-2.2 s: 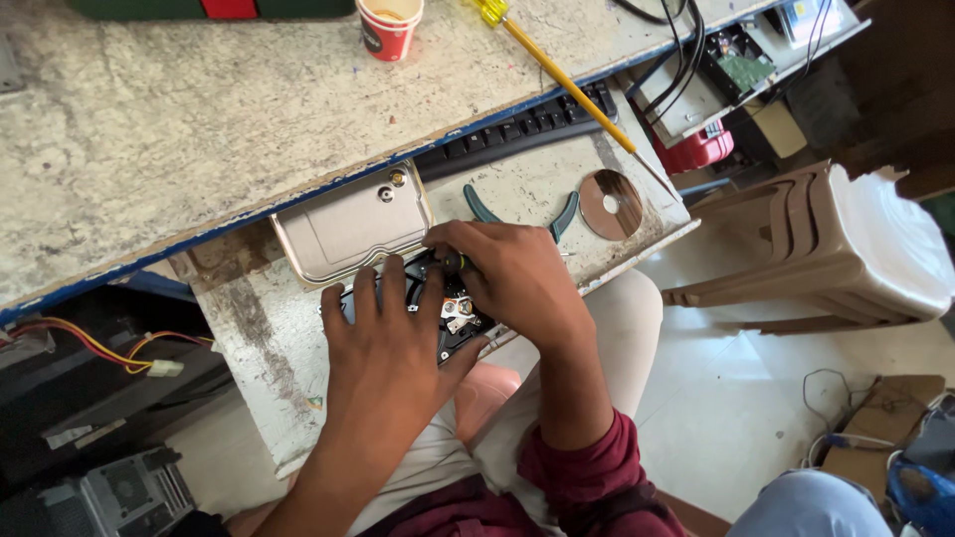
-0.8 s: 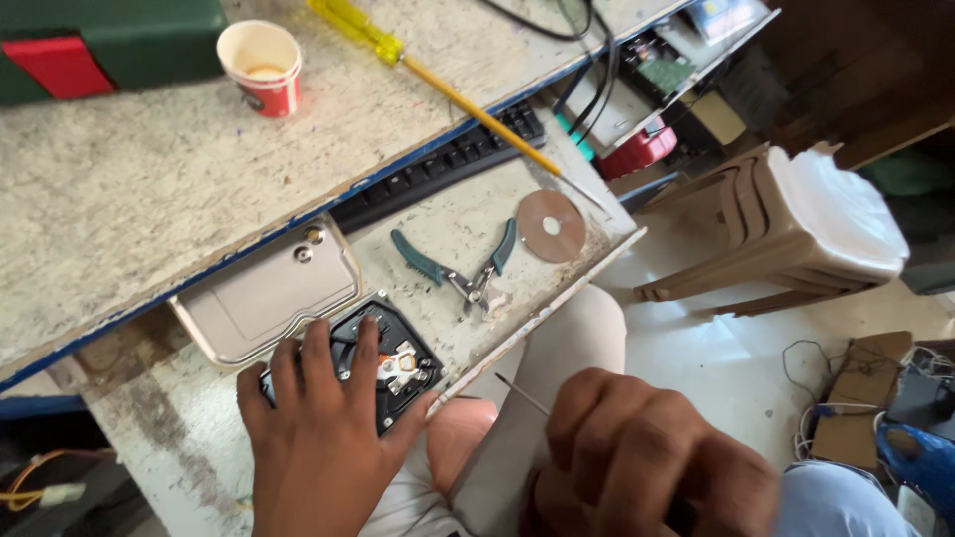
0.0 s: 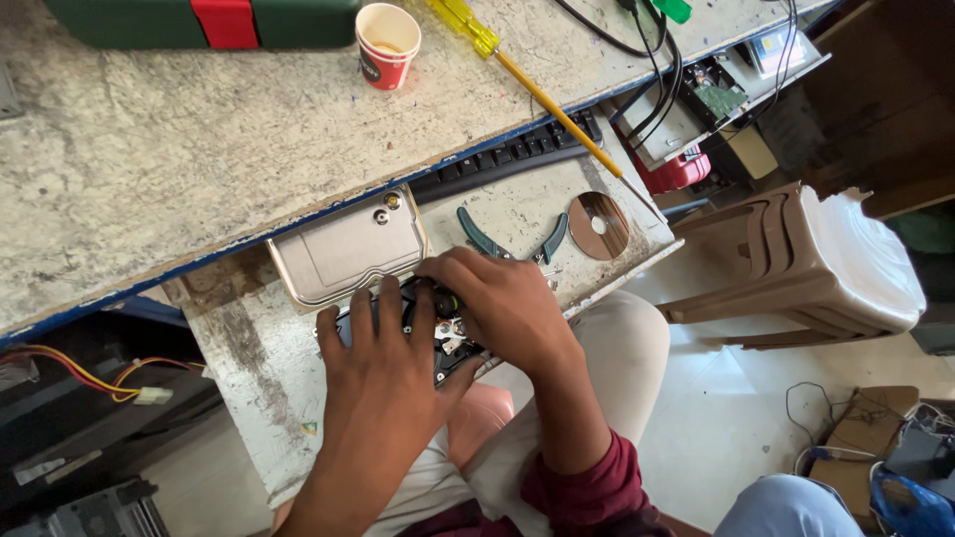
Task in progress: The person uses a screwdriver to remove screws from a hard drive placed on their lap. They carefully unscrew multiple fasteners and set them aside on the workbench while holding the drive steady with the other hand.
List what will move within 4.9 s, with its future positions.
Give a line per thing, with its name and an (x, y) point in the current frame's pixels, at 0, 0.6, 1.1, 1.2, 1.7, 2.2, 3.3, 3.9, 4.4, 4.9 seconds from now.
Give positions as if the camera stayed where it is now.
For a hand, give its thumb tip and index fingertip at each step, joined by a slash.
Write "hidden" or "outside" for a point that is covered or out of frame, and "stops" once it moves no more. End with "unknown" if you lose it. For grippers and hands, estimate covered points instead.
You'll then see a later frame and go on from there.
small black and green screwdriver: (445, 303) (439, 303) (463, 253) (462, 251) (463, 259) (507, 233) (484, 243) (471, 234) (484, 234) (474, 228)
right hand: (461, 302)/(430, 269) (445, 304)/(428, 274) (450, 277)/(441, 253) (450, 277)/(442, 256) (456, 281)/(445, 266) (515, 254)/(502, 212) (474, 248)/(488, 213) (441, 249)/(461, 177) (460, 241)/(481, 188) (449, 236)/(468, 182)

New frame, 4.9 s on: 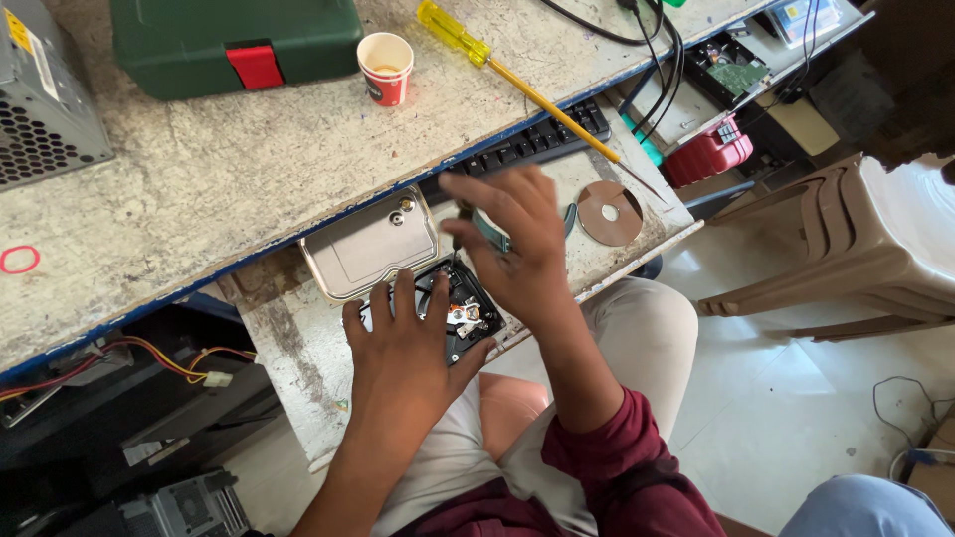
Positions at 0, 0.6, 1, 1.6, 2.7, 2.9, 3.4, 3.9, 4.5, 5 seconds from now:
small black and green screwdriver: (464, 215) (463, 216) (464, 216) (461, 218) (452, 256) (455, 258) (460, 260) (466, 260) (521, 218) (466, 277)
right hand: (444, 225)/(452, 173) (448, 224)/(448, 177) (456, 227)/(450, 169) (458, 225)/(453, 167) (466, 297)/(444, 247) (470, 293)/(448, 251) (472, 289)/(447, 250) (472, 287)/(448, 251) (513, 237)/(507, 207) (478, 292)/(467, 272)

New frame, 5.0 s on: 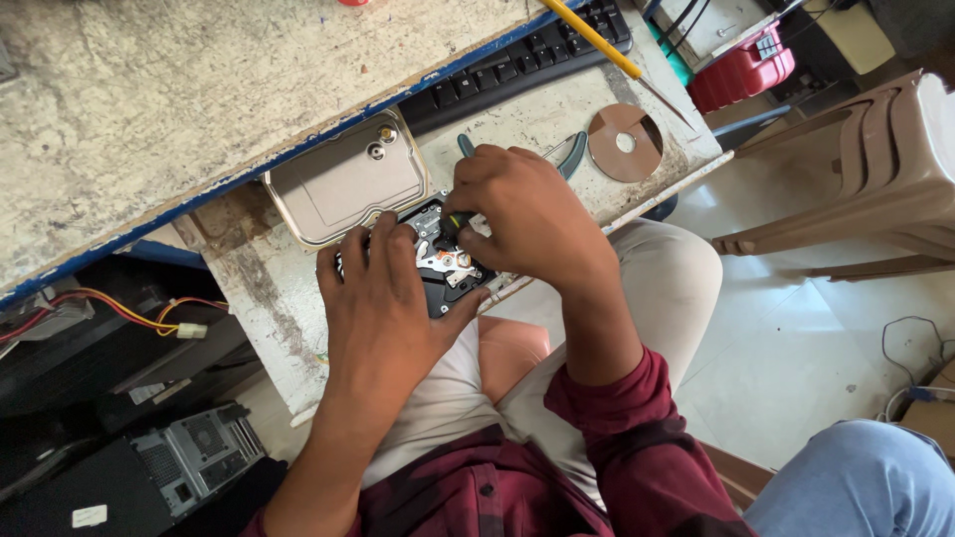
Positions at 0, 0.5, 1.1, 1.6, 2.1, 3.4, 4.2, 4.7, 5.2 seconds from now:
small black and green screwdriver: (454, 222) (453, 235) (465, 228) (461, 227) (472, 235) (479, 220) (502, 209) (622, 190) (623, 200)
left hand: (482, 297)/(405, 230) (479, 298)/(406, 231) (476, 301)/(407, 235) (478, 300)/(407, 233) (480, 300)/(407, 234) (482, 299)/(440, 240) (485, 300)/(418, 243) (473, 285)/(425, 252) (472, 290)/(427, 248)
right hand: (468, 239)/(455, 216) (458, 248)/(452, 222) (463, 247)/(452, 224) (462, 249)/(452, 222) (457, 233)/(451, 222) (468, 241)/(454, 222) (472, 222)/(469, 194) (559, 175)/(574, 151) (560, 186)/(579, 162)

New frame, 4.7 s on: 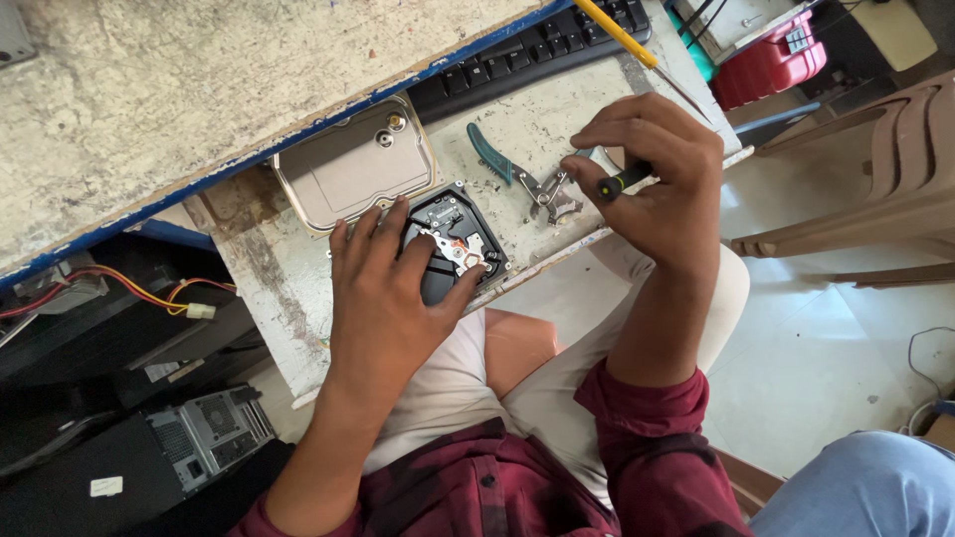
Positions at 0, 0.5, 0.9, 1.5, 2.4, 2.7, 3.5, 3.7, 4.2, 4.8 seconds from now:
small black and green screwdriver: (627, 179) (627, 190) (628, 189) (622, 190) (618, 189) (620, 190) (589, 148) (593, 156) (763, 135) (605, 185)
left hand: (474, 273)/(426, 238) (473, 278)/(428, 233) (473, 279)/(426, 238) (470, 277)/(424, 235) (471, 278)/(425, 236) (471, 276)/(426, 239) (445, 269)/(427, 232) (420, 277)/(428, 231) (418, 270)/(417, 227) (401, 275)/(409, 212)
right hand: (562, 163)/(579, 138) (564, 175)/(583, 150) (563, 175)/(583, 152) (558, 178)/(578, 150) (556, 179)/(573, 153) (555, 179)/(573, 154) (558, 175)/(562, 122) (573, 172)/(572, 136) (802, 121)/(855, 72) (554, 212)/(557, 189)

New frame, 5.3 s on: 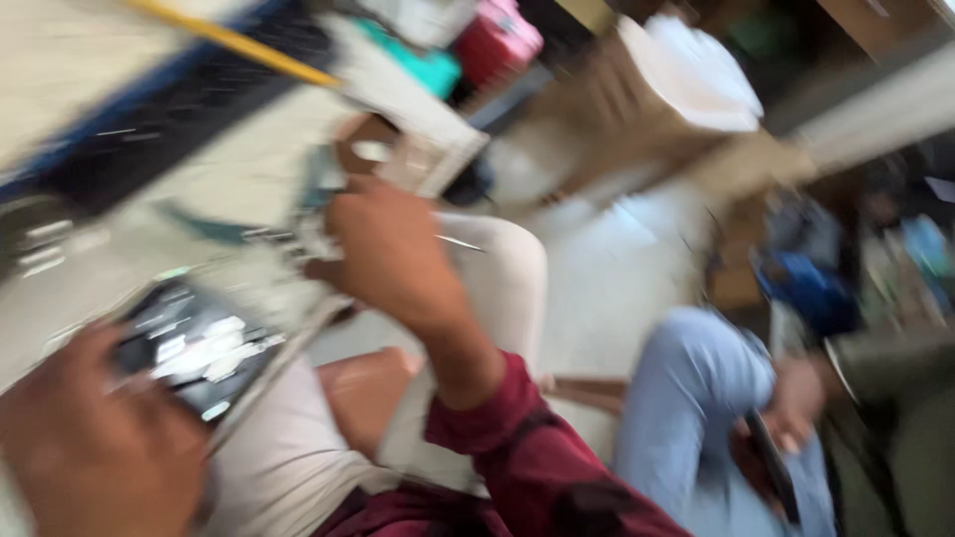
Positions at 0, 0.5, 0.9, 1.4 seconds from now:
small black and green screwdriver: (391, 227) (283, 181) hidden hidden
open hard drive: (176, 358) (89, 369) (302, 299) (296, 303)
teal-handled cutting pliers: (284, 239) (194, 227) (409, 225) (446, 210)
small metal magnet bracket: (436, 240) (443, 227) (449, 216) (479, 187)
left hand: (160, 391)/(119, 328) (117, 375)/(80, 342) (284, 303)/(267, 266) (283, 308)/(266, 269)
right hand: (312, 272)/(342, 242) (231, 206)/(213, 187) (439, 235)/(435, 197) (462, 188)/(465, 171)

